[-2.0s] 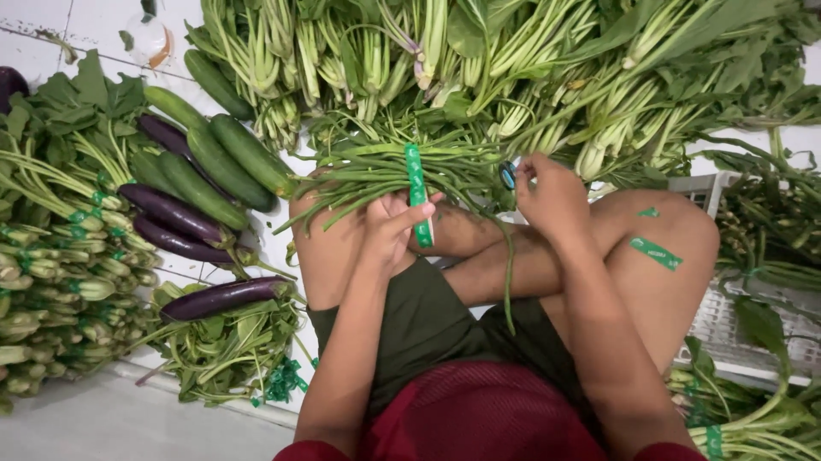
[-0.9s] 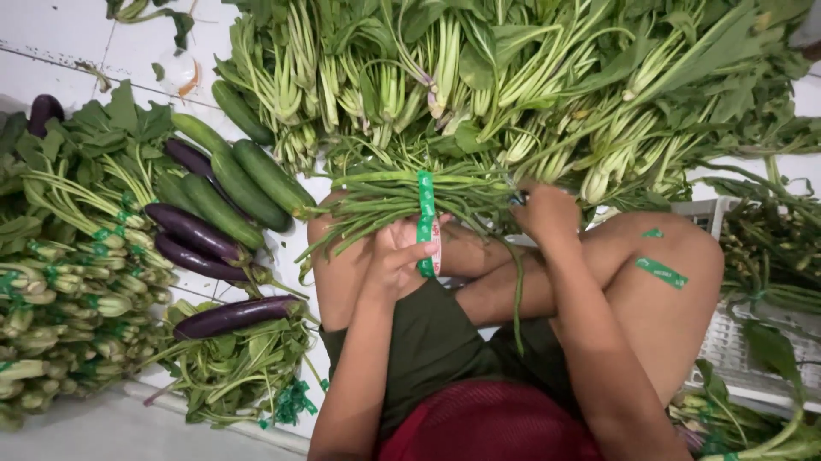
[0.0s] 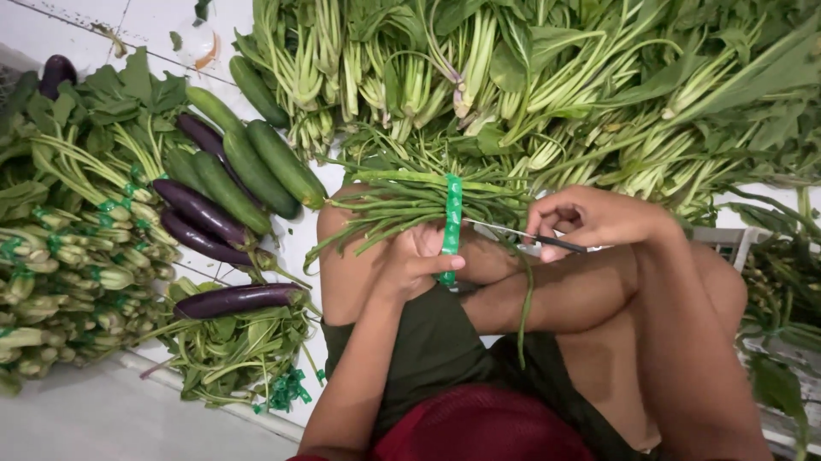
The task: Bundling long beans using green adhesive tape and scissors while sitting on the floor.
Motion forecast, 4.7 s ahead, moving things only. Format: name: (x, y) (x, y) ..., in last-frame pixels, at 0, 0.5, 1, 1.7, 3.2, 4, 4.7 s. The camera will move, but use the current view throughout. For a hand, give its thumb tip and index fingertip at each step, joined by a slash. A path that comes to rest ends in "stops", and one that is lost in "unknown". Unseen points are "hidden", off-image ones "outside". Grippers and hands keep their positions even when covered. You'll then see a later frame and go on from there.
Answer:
bunch of long beans: (439, 201) (441, 206) (444, 208) (442, 204) (436, 199) (427, 193) (419, 195)
roll of green tape: (449, 260) (453, 264) (455, 266) (465, 265) (480, 316) stops
blue and black scissors: (532, 238) (523, 240) (529, 235) (554, 242) hidden (528, 213) (528, 213)
strip of green tape: hidden hidden hidden (459, 199) (457, 197) (445, 189) (426, 196)
left hand: (470, 261)/(458, 220) (472, 274)/(457, 203) (468, 280)/(460, 207) (438, 244)/(435, 245) (470, 222)/(455, 208) (451, 214)/(427, 207) (428, 208)/(426, 202)
right hand: (534, 261)/(534, 247) (526, 265)/(522, 247) (536, 256)/(533, 238) (569, 258)/(539, 238) (465, 214)/(460, 206) (451, 212)/(454, 207) (433, 226)/(433, 218)

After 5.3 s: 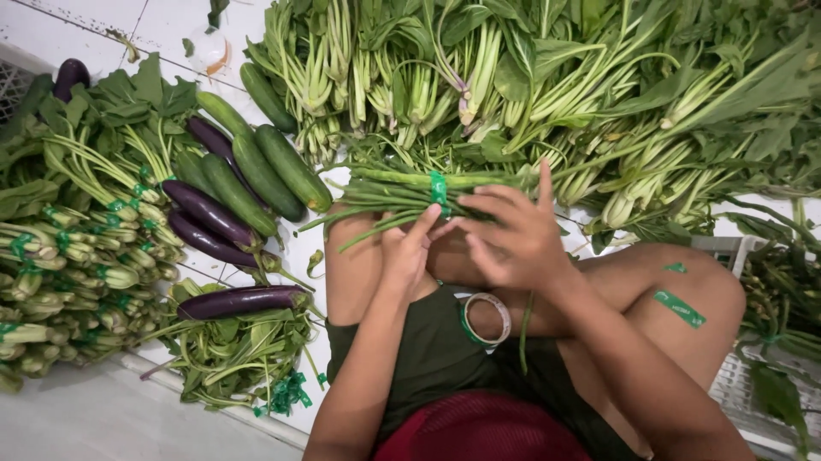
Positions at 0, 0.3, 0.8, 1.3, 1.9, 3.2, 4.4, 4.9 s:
bunch of long beans: (430, 193) (451, 204) (498, 206) (540, 211) (588, 200) (590, 200) (519, 187) (500, 194)
strip of green tape: (439, 192) (456, 203) (502, 233) (546, 220) (600, 200) (587, 210) (545, 196) (577, 187)
left hand: (434, 212)/(422, 193) (442, 220)/(430, 199) (530, 226)/(506, 203) (509, 194)/(491, 185) (588, 217)/(587, 219) (589, 254)/(553, 234) (536, 227)/(534, 224) (491, 252)/(496, 245)
right hand: (474, 227)/(461, 219) (520, 184)/(501, 164) (512, 210)/(508, 192) (562, 194)/(522, 197) (579, 185)/(556, 180) (620, 169)/(577, 165) (555, 193)/(553, 189) (598, 178)/(608, 177)

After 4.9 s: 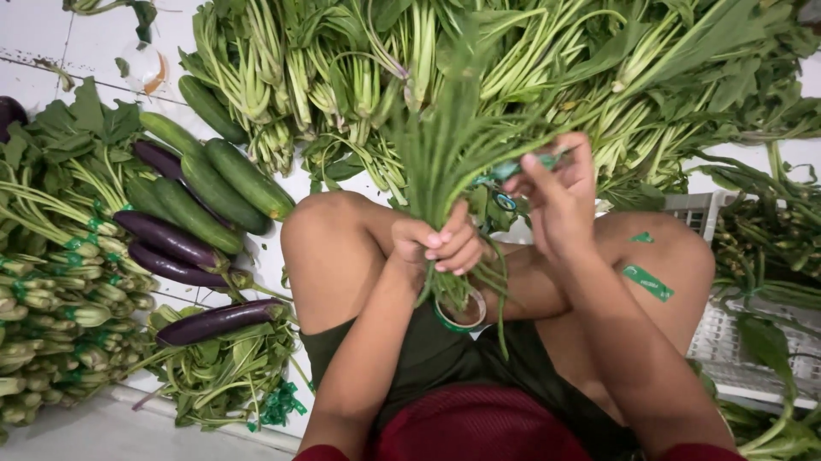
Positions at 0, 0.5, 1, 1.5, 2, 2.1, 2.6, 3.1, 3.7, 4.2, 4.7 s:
bunch of long beans: (439, 186) (418, 184) (417, 169) (425, 170) (463, 185) (492, 194) (552, 225) (520, 218) (512, 218) (515, 213) (502, 214)
strip of green tape: (520, 166) (555, 172) (528, 181) (501, 190) (621, 268) (613, 270) (623, 270) (629, 268) stops
left hand: (436, 247)/(441, 239) (431, 232)/(439, 223) (461, 197)/(461, 148) (463, 193)/(461, 208) (508, 219)/(500, 158) (538, 233)/(535, 171) (588, 282)/(565, 299) (540, 223)/(518, 216) (494, 223)/(480, 240) (461, 209)/(468, 231) (434, 164)/(458, 175)
right hand: (540, 155)/(551, 152) (561, 170)/(563, 160) (524, 195)/(533, 145) (512, 199)/(506, 173) (681, 294)/(669, 283) (672, 303)/(666, 298) (687, 297)/(678, 273) (503, 190)/(501, 172) (492, 189)/(502, 174) (491, 197)/(495, 188) (456, 238)/(471, 219)

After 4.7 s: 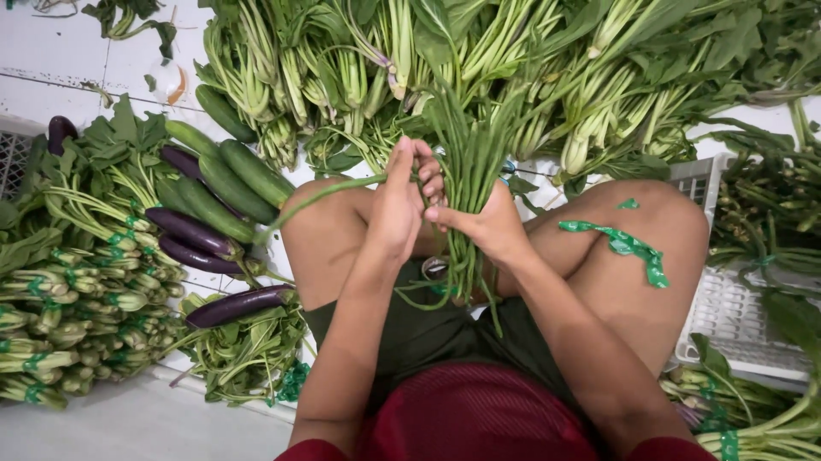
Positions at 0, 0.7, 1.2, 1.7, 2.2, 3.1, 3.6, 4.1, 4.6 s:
bunch of long beans: (471, 186) (497, 175) (502, 177) (497, 178) (488, 171) (456, 169) (459, 161) (402, 133) (301, 142)
single long bean: (491, 301) (491, 301) (491, 301) (491, 301) (491, 301) (491, 301) (491, 301) (491, 301) (486, 247)
left hand: (401, 140)/(428, 151) (427, 186)/(433, 187) (454, 210)/(450, 198) (478, 209)/(472, 179) (506, 191)/(489, 151) (467, 169)/(457, 161) (495, 155)/(480, 143) (428, 135)/(434, 124) (308, 131)/(301, 90)
right hand: (426, 211)/(441, 192) (459, 169)/(468, 167) (471, 169)/(479, 165) (476, 168)/(480, 167) (495, 155)/(481, 146) (475, 164)/(468, 170) (478, 164)/(472, 152) (411, 124)/(403, 87) (453, 177)/(467, 185)

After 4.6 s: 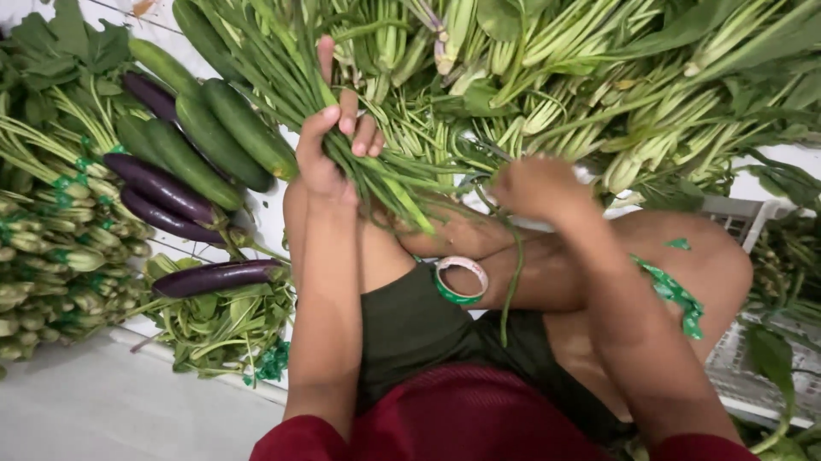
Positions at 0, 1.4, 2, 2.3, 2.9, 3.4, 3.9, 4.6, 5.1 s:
bunch of long beans: (327, 122) (428, 144) (281, 277) (233, 360) (254, 263) (255, 243) (251, 225) (209, 231) (220, 225)
single long bean: (517, 269) (485, 170) hidden hidden hidden hidden hidden hidden hidden
left hand: (340, 112)/(333, 52) (458, 154)/(450, 135) (297, 250)/(290, 233) (228, 340)/(219, 309) (258, 253)/(249, 233) (259, 238)/(257, 224) (260, 224)/(255, 209) (228, 231)/(217, 217) (236, 227)/(229, 212)
right hand: (490, 183)/(502, 192) (488, 120)/(481, 126) (506, 171)/(503, 153) (500, 215)/(496, 187) (428, 218)/(423, 193) (359, 209)/(354, 173) (384, 196)/(379, 175) (309, 141)/(324, 159) (280, 128)/(289, 134)

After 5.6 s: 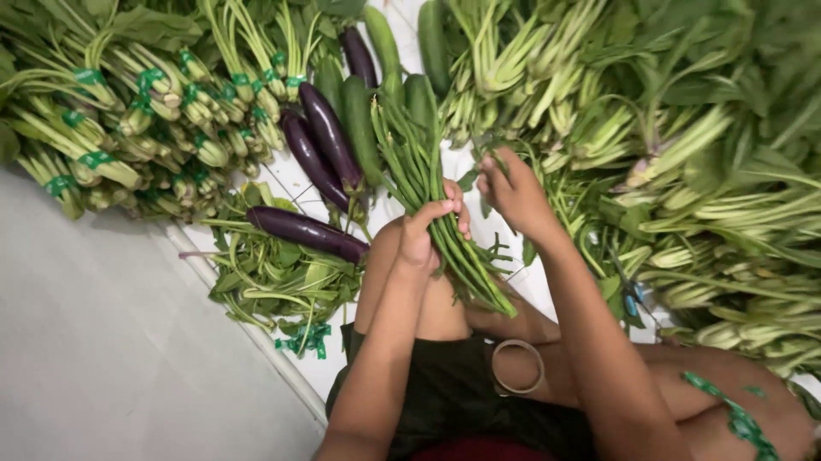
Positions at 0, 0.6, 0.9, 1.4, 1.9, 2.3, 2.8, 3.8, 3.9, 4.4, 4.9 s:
bunch of long beans: (430, 199) (599, 230) (567, 210) (583, 215) (581, 215) (553, 203) (532, 194) (579, 220) (582, 224) (562, 216) (565, 215)
roll of green tape: (517, 366) (517, 366) (517, 366) (517, 366) (517, 366) (517, 366) (528, 373) (650, 266) (632, 267) (621, 247) (620, 259)
left hand: (452, 205)/(452, 196) (626, 229)/(612, 216) (597, 228)/(585, 217) (617, 242)/(605, 223) (621, 245)/(605, 217) (583, 228)/(567, 211) (556, 211)/(554, 198) (614, 247)/(602, 230) (618, 256)/(603, 236) (595, 243)/(582, 227) (599, 237)/(587, 214)
right hand: (485, 163)/(478, 176) (625, 262)/(621, 237) (621, 244)/(613, 223) (639, 245)/(630, 231) (629, 243)/(635, 240) (628, 251)/(620, 252) (550, 360)/(554, 356) (687, 280)/(667, 271) (662, 281)/(643, 273) (688, 264)/(684, 226) (639, 270)/(634, 245)

